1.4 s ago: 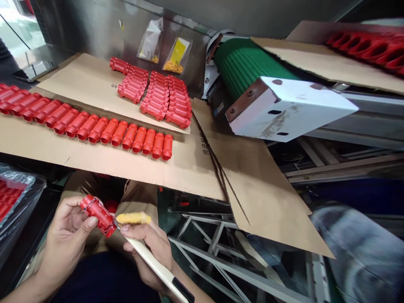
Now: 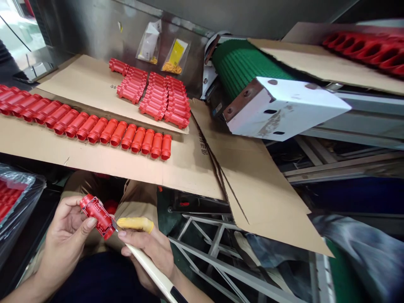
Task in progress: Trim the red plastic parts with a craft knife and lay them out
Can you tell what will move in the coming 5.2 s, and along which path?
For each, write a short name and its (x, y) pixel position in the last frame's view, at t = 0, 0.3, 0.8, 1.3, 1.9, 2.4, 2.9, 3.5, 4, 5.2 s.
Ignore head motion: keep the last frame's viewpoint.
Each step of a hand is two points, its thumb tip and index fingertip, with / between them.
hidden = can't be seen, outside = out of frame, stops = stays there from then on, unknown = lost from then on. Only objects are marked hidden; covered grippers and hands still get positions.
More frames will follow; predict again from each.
craft knife with cream handle: (150, 268) (150, 267) (149, 267) (152, 269) (151, 268) (144, 272) (153, 265) (150, 266) (167, 251) (144, 262)
red plastic tube part: (98, 216) (97, 216) (97, 216) (96, 216) (98, 216) (101, 214) (100, 216) (98, 215) (100, 214) (105, 222)
left hand: (94, 215)/(86, 203) (95, 214)/(86, 202) (95, 215)/(86, 203) (92, 215)/(85, 203) (95, 215)/(87, 202) (99, 209)/(94, 201) (97, 213)/(90, 204) (97, 212)/(91, 202) (96, 207)/(92, 200) (105, 222)/(98, 214)
right hand: (125, 245)/(118, 236) (125, 245)/(118, 236) (125, 246)/(119, 237) (128, 246)/(121, 239) (127, 245)/(120, 237) (124, 247)/(114, 242) (126, 245)/(119, 234) (126, 243)/(120, 237) (146, 223)/(138, 216) (119, 240)/(114, 229)

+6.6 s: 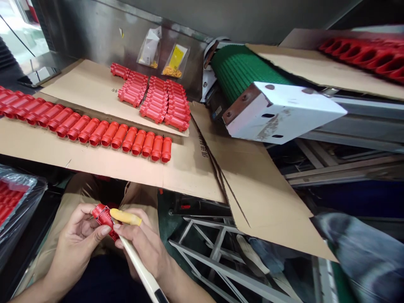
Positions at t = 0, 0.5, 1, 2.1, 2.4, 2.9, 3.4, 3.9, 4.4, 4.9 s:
craft knife with cream handle: (140, 268) (192, 227) (159, 250) (159, 263) (158, 267) (162, 253) (147, 266) (138, 268) (172, 256) (191, 242)
red plastic tube part: (106, 222) (107, 229) (98, 215) (96, 222) (100, 219) (100, 221) (100, 227) (100, 223) (107, 219) (121, 243)
left hand: (109, 222)/(102, 216) (103, 215)/(103, 202) (107, 217)/(103, 206) (105, 223)/(100, 212) (107, 219)/(104, 211) (110, 222)/(101, 210) (107, 228)/(102, 218) (111, 224)/(105, 214) (112, 221)/(106, 205) (112, 231)/(120, 210)
right hand: (120, 239)/(113, 231) (156, 219)/(149, 218) (132, 226)/(125, 222) (128, 239)/(124, 233) (128, 240)/(124, 233) (136, 228)/(131, 219) (128, 237)/(122, 224) (126, 241)/(117, 227) (144, 235)/(137, 222) (160, 225)/(141, 232)

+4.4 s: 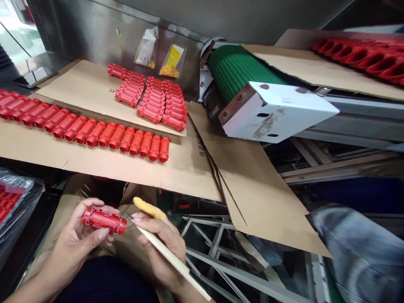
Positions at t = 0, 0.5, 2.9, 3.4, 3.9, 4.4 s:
craft knife with cream handle: (169, 256) (188, 241) (192, 153) (161, 221) (157, 229) (136, 269)
red plastic tube part: (104, 221) (118, 244) (176, 150) stops
red plastic tube part: hidden hidden (119, 223) (120, 218) (119, 219) (108, 215)
left hand: (109, 222)/(103, 205) (110, 232)/(118, 210) (111, 230)/(120, 220) (114, 224)/(109, 220) (102, 210)/(101, 213) (110, 208)/(108, 194)
right hand: (141, 235)/(135, 223) (157, 225)/(138, 232) (178, 163)/(175, 163) (132, 220)/(136, 228) (134, 219)/(133, 234) (114, 241)/(113, 238)

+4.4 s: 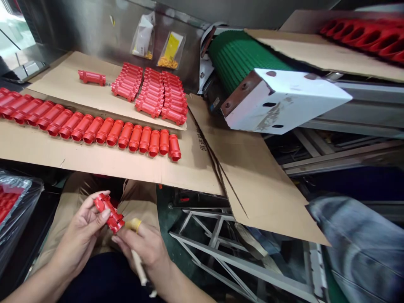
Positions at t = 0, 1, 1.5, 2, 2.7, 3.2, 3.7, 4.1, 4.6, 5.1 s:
craft knife with cream handle: (139, 265) (160, 269) (156, 271) (157, 272) (163, 272) (161, 270) (182, 248) (156, 267) (155, 268) (170, 242)
red plastic tube part: (109, 213) (105, 213) (106, 213) (106, 215) (107, 215) (108, 216) (106, 212) (99, 215) (98, 216) (105, 215)
left hand: (111, 206)/(109, 192) (104, 204)/(106, 191) (104, 206)/(104, 191) (103, 206)/(106, 193) (104, 207)/(107, 192) (106, 209)/(108, 193) (104, 204)/(104, 194) (100, 216)/(90, 209) (100, 219)/(90, 211) (104, 211)/(100, 203)
right hand: (117, 239)/(115, 235) (124, 250)/(117, 240) (120, 256)/(114, 245) (122, 257)/(115, 248) (123, 258)/(117, 248) (123, 257)/(119, 248) (153, 217)/(150, 208) (130, 242)/(125, 231) (131, 242)/(125, 235) (143, 218)/(137, 209)

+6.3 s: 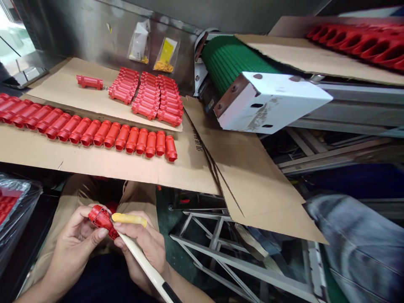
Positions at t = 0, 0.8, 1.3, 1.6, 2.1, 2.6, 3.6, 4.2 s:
craft knife with cream handle: (145, 263) (144, 263) (178, 238) (154, 215) (157, 265) (155, 264) (145, 276) (159, 215)
red plastic tube part: (104, 221) (103, 222) (105, 228) (107, 226) (95, 220) (95, 223) (96, 217) (105, 225)
left hand: (106, 226)/(101, 219) (105, 226)/(102, 220) (102, 217)/(103, 198) (89, 220)/(113, 209) (107, 221)/(103, 214) (107, 223)/(105, 217) (104, 216)/(91, 197) (110, 228)/(98, 203)
right hand: (118, 238)/(114, 228) (118, 240)/(114, 230) (141, 215)/(136, 215) (120, 215)/(124, 228) (123, 243)/(115, 233) (120, 243)/(113, 232) (122, 240)/(110, 236) (130, 209)/(126, 204)

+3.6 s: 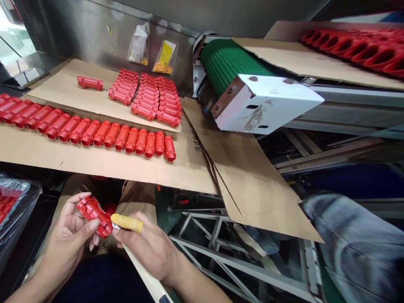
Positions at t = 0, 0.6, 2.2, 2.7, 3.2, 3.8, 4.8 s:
craft knife with cream handle: (144, 274) (158, 214) hidden (160, 253) (138, 251) (144, 253) (158, 236)
red plastic tube part: (96, 216) (104, 224) (103, 216) (100, 215) (103, 221) (106, 224) (109, 235)
left hand: (103, 215)/(91, 196) (109, 227)/(97, 202) (94, 208)/(101, 193) (101, 209)/(96, 194) (106, 220)/(101, 207) (107, 222)/(102, 208) (108, 227)/(107, 212)
right hand: (121, 239)/(109, 235) (129, 208)/(125, 203) unknown

